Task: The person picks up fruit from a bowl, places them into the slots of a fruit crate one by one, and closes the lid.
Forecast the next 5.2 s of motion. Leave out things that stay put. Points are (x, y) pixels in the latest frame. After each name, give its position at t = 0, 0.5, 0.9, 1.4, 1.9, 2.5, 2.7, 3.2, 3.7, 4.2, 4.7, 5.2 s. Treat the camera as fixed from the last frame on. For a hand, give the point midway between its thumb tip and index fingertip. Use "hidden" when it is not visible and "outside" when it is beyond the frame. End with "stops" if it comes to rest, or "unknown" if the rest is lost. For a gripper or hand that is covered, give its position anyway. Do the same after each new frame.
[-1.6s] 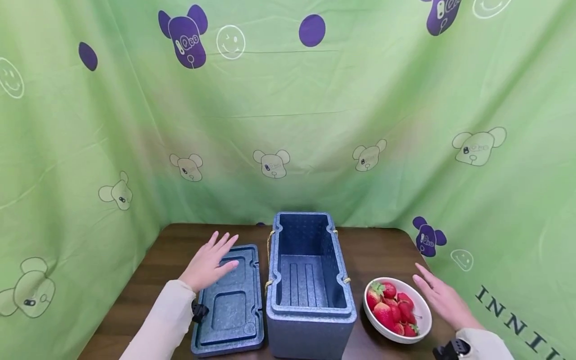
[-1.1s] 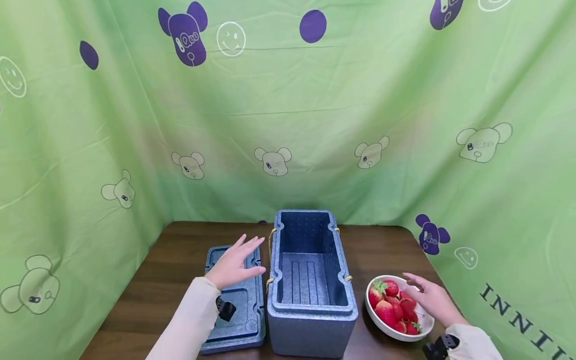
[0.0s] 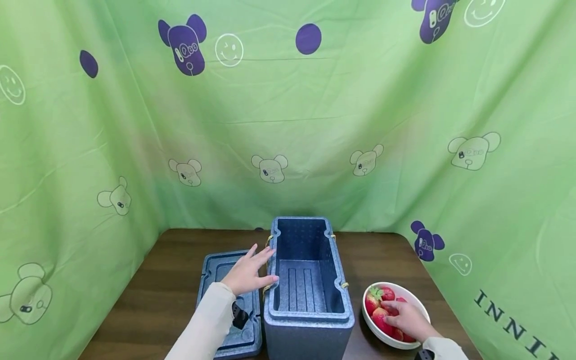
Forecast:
red and yellow cherry: (381, 319) (381, 319) (380, 319) (379, 317) (380, 316) (380, 316) (382, 312) (388, 296) (386, 277) (374, 262) (360, 256) (345, 250)
right hand: (396, 312) (393, 314) (393, 317) (391, 315) (392, 313) (390, 316) (393, 313) (400, 296) (399, 277) (387, 261) (372, 255) (357, 249)

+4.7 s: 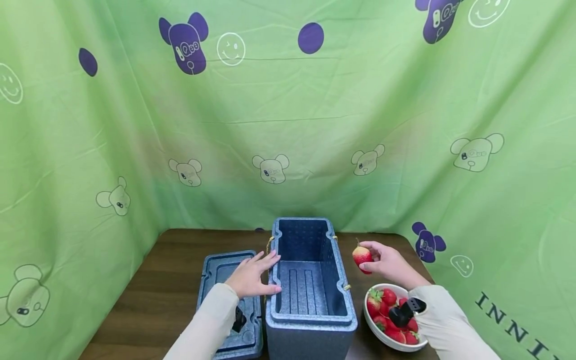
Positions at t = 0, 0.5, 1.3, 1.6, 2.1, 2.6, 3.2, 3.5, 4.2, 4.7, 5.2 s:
red and yellow cherry: (363, 258) (347, 251) (317, 246) (308, 250) (307, 256) (296, 263) (294, 269) (293, 272) (294, 295) hidden hidden
right hand: (375, 257) (359, 251) (329, 246) (320, 250) (319, 256) (307, 265) (305, 271) (305, 275) (308, 275) (327, 257) (341, 257)

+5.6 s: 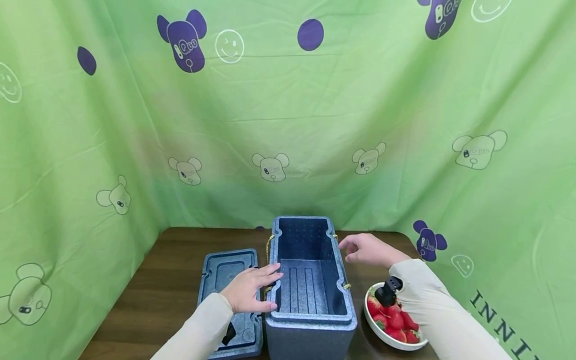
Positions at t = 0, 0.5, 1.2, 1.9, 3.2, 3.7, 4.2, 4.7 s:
red cherry with stem: (394, 321) (394, 321) (394, 321) (394, 321) hidden (391, 316) (392, 314) (394, 301)
right hand: (358, 256) (381, 258) (401, 269) (404, 291) unknown

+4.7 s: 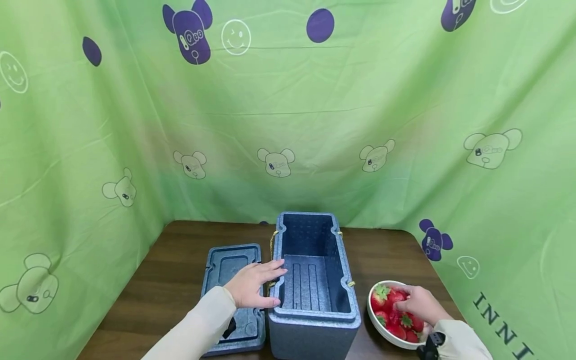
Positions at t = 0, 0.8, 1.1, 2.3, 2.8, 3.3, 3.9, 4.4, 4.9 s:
red cherry with stem: (398, 301) (394, 270) (380, 256) (347, 247) (331, 246) (312, 248) (301, 255) (304, 264) (304, 265)
right hand: (409, 298) (405, 268) (391, 255) (358, 246) (342, 246) (323, 247) (310, 257) (313, 268) (314, 269)

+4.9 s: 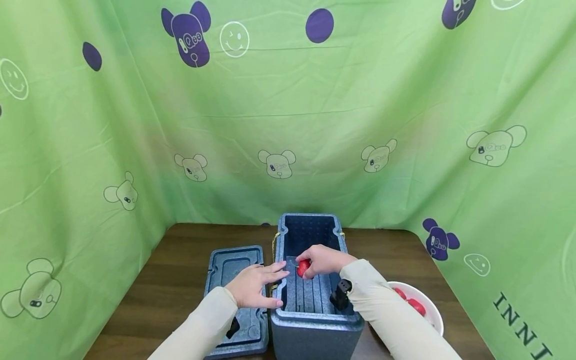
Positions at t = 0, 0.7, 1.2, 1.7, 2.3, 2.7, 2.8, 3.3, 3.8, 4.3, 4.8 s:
red cherry with stem: (304, 268) (325, 280) stops
right hand: (315, 271) (321, 266) (339, 261) (358, 259) (374, 261) (385, 264) (388, 265) (394, 261) (395, 270) (401, 282) (410, 301)

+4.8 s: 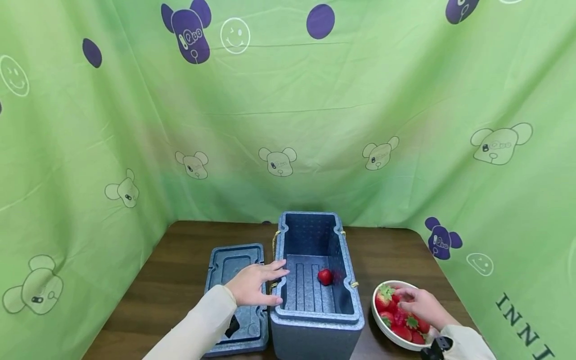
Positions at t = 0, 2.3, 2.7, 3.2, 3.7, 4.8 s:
small strawberry: (410, 323) (406, 318) (407, 306) (404, 283) (399, 272) (372, 259)
right hand: (411, 301) (418, 321) (419, 308) (418, 282) (412, 271) (385, 260)

